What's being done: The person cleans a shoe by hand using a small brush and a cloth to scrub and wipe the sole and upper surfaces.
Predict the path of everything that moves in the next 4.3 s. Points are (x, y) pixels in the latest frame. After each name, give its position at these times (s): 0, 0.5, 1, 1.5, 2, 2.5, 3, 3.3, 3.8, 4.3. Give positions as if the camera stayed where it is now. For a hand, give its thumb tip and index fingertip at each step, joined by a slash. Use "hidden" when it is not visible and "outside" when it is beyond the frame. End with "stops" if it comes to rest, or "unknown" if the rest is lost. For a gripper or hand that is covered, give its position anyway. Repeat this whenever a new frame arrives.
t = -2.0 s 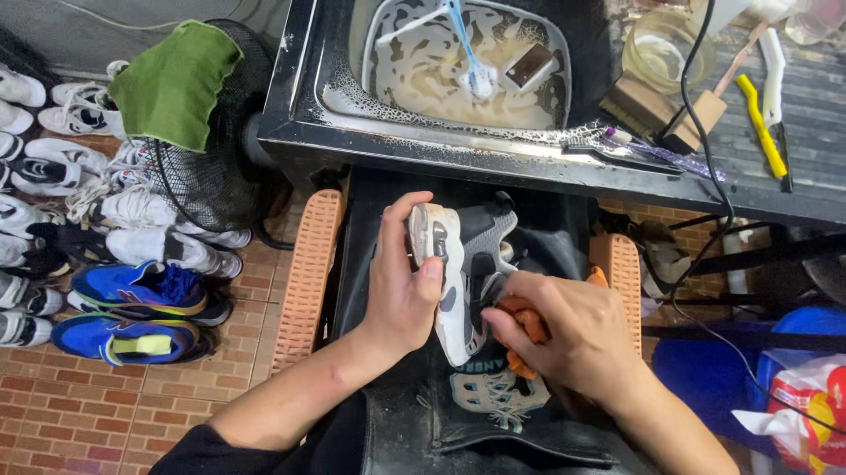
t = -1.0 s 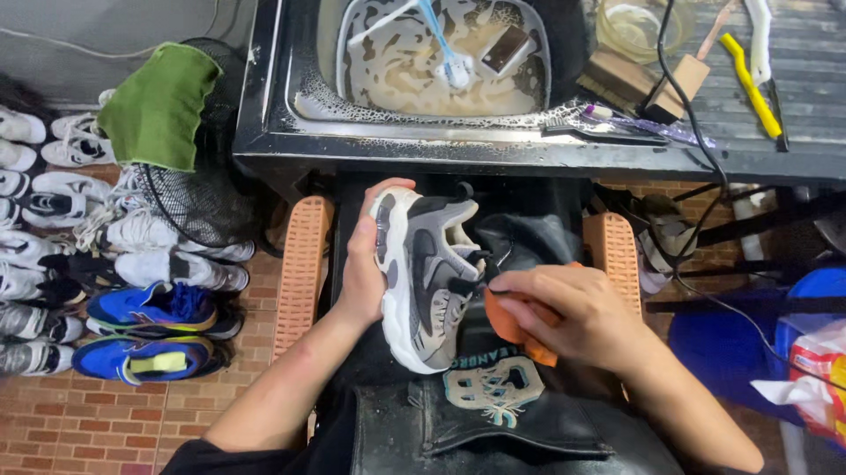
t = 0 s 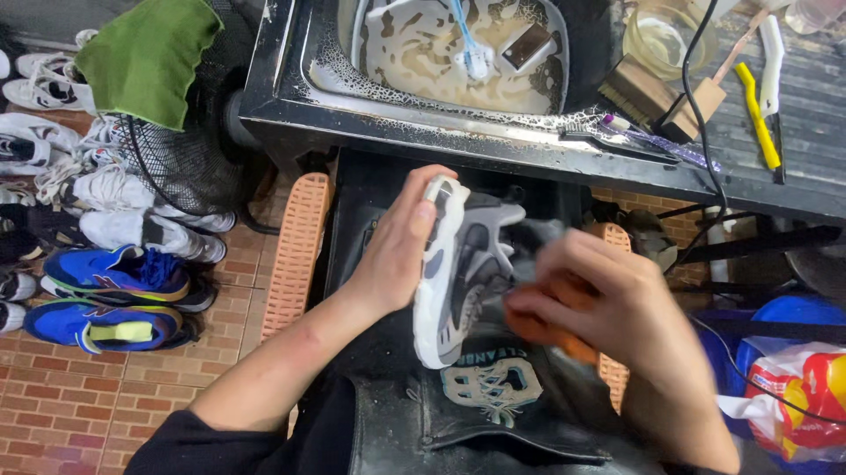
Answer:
grey and white sneaker: (457, 270) (437, 247) (461, 260) (434, 253) (435, 254) (445, 245) (413, 255) (411, 262) (410, 260) (402, 253)
orange cloth: (553, 314) (803, 236) outside stops
small black brush: (616, 146) (616, 146) (616, 146) (616, 146) (616, 146) (610, 147) (736, 75) (771, 31) hidden hidden
left hand: (424, 200)/(453, 179) (401, 187)/(419, 151) (460, 260)/(433, 182) (423, 260)/(434, 240) (421, 266)/(423, 212) (452, 287)/(429, 213) (409, 297)/(406, 207) (398, 295)/(406, 205) (343, 248)/(398, 192) (344, 249)/(394, 194)
right hand: (519, 309)/(542, 290) outside outside (756, 111)/(756, 114) (797, 109)/(791, 109) (622, 147)/(621, 145) (746, 95)/(747, 92) (751, 38)/(752, 37) (638, 28)/(641, 9) (543, 84)/(534, 84)

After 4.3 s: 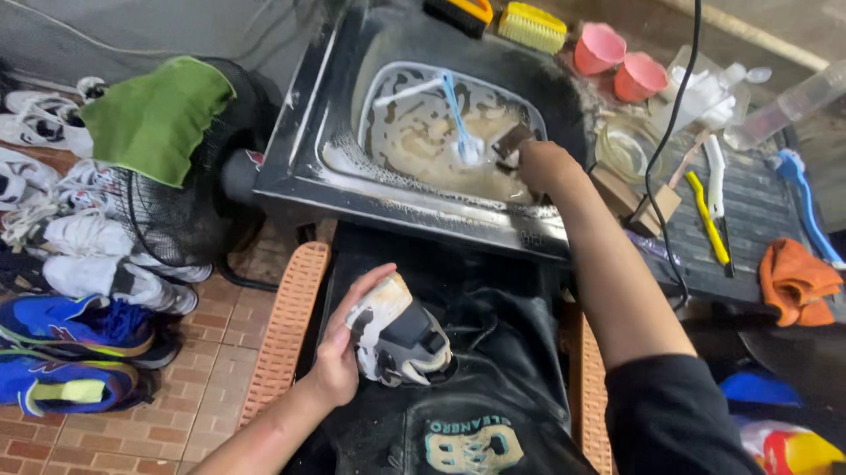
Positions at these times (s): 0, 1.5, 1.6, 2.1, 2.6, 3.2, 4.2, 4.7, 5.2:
grey and white sneaker: (399, 332) (396, 332) (389, 331) (427, 341) (437, 347) (448, 352) (449, 350) (446, 348) (438, 345)
small black brush: hidden hidden hidden hidden (485, 257) (471, 294) (476, 302) (508, 264) (518, 246)
left hand: (346, 329)/(393, 273) (341, 324)/(360, 266) (338, 321)/(362, 267) (394, 337)/(419, 286) (401, 342)/(432, 290) (408, 346)/(440, 298) (406, 345)/(439, 298) (415, 335)/(444, 292) (415, 335)/(447, 293)
right hand: (524, 174)/(515, 173) (723, 133)/(724, 127) (732, 141)/(725, 134) (467, 281)/(506, 317) (445, 279)/(478, 295) (463, 273)/(493, 290) (458, 279)/(495, 300) (458, 289)/(503, 304) (468, 271)/(502, 292)

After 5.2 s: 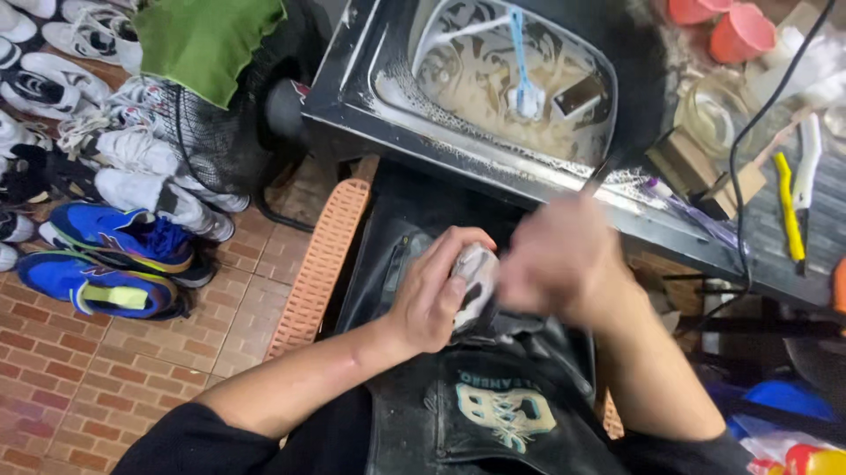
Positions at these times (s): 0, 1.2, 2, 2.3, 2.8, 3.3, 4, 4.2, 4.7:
grey and white sneaker: (478, 293) (478, 287) (494, 294) (489, 292) (475, 283) (477, 290) (469, 311) (462, 322) (453, 333)
small black brush: (582, 198) (555, 212) (526, 240) (560, 216) (542, 240) (547, 233) (506, 264) (525, 258) (490, 286)
left hand: (458, 279)/(493, 241) (448, 270)/(497, 242) (450, 273)/(498, 246) (449, 273)/(500, 246) (447, 265)/(494, 237) (442, 263)/(493, 236) (384, 303)/(476, 261) (382, 332)/(475, 279) (384, 348)/(450, 289)
right hand: (521, 221)/(552, 247) (496, 242)/(529, 267) (513, 218)/(548, 243) (510, 222)/(542, 253) (498, 241)/(537, 271) (494, 249)/(538, 271) (503, 250)/(533, 267) (500, 271)/(533, 284) (482, 268)/(516, 285)

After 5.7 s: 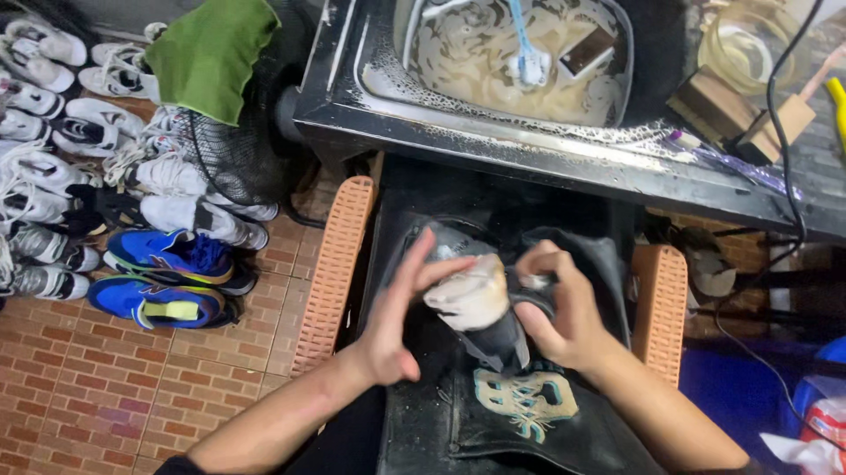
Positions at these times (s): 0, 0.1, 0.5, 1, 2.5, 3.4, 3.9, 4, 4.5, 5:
grey and white sneaker: (478, 310) (478, 313) (459, 259) (445, 273) (444, 266) (433, 277) (426, 273) (439, 276) (450, 285) (441, 276)
small black brush: (534, 281) (540, 279) (563, 251) (544, 250) (511, 253) (482, 249) (487, 256) (492, 253) (485, 242) (491, 241)
left hand: (403, 370)/(429, 230) (455, 399)/(446, 251) (468, 284)/(426, 183) (451, 277)/(439, 210) (456, 254)/(439, 217) (440, 260)/(424, 219) (437, 254)/(426, 221) (441, 256)/(431, 225) (456, 266)/(440, 225) (450, 257)/(434, 221)
right hand: (522, 308)/(529, 281) (516, 311)/(522, 288) (548, 267)/(540, 274) (549, 278)/(546, 241) (531, 263)/(476, 229) (498, 263)/(463, 233) (502, 275)/(468, 250) (505, 271)/(472, 244) (510, 254)/(471, 230) (505, 257)/(474, 229)

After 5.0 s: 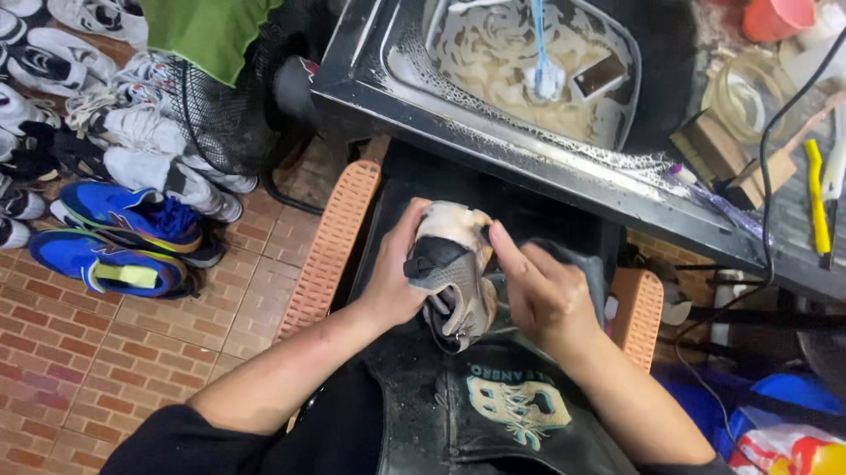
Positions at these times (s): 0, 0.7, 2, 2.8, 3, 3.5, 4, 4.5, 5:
grey and white sneaker: (449, 274) (460, 274) (484, 298) (489, 298) (476, 289) (476, 284) (472, 280) (451, 279) (445, 278)
small black brush: (505, 247) (504, 237) (557, 257) (550, 252) (562, 260) (560, 256) (557, 257) (570, 258) (512, 261)
left hand: (462, 257)/(449, 219) (466, 253)/(459, 222) (492, 301)/(480, 252) (486, 306)/(486, 256) (476, 294)/(474, 244) (472, 294)/(473, 242) (460, 290)/(470, 240) (470, 278)/(448, 222) (462, 267)/(450, 220)
right hand: (516, 264)/(492, 232) (520, 258)/(492, 223) (560, 298)/(528, 247) (564, 301)/(526, 249) (565, 298)/(533, 248) (565, 297)/(531, 250) (554, 309)/(524, 253) (568, 283)/(554, 247) (534, 279)/(509, 246)

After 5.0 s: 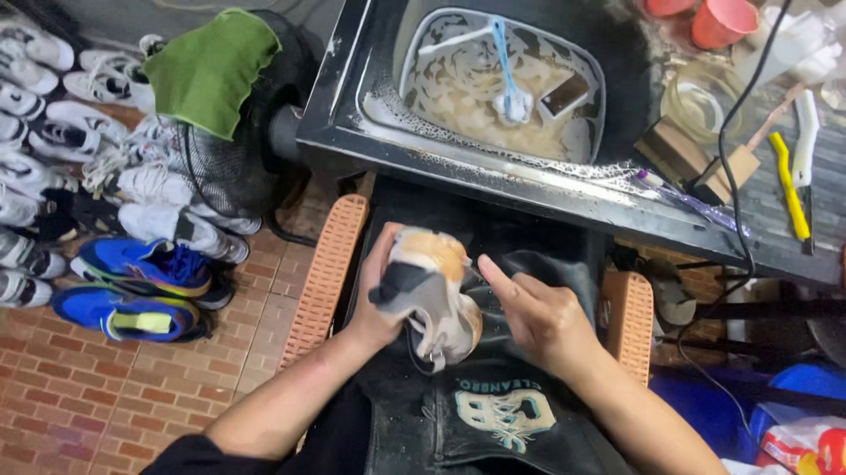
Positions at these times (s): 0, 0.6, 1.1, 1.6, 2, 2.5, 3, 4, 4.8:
grey and white sneaker: (428, 296) (431, 296) (439, 300) (440, 299) (436, 298) (439, 300) (440, 295) (458, 306) (462, 312)
small black brush: (486, 273) (482, 260) (478, 251) (476, 254) (479, 255) (489, 279) (500, 283) (513, 254) hidden
left hand: (443, 284)/(428, 241) (416, 241)/(429, 246) (432, 248)/(438, 244) (439, 250)/(439, 238) (445, 259)/(442, 239) (462, 261)/(453, 233) (447, 276)/(436, 241) (471, 288)/(453, 268) (473, 284)/(464, 254)
right hand: (510, 289)/(480, 260) (492, 275)/(477, 249) (492, 271)/(479, 242) (490, 275)/(474, 246) (497, 275)/(482, 246) (499, 292)/(485, 267) (514, 301)/(488, 272) (527, 279)/(493, 237) (544, 258)/(448, 213)

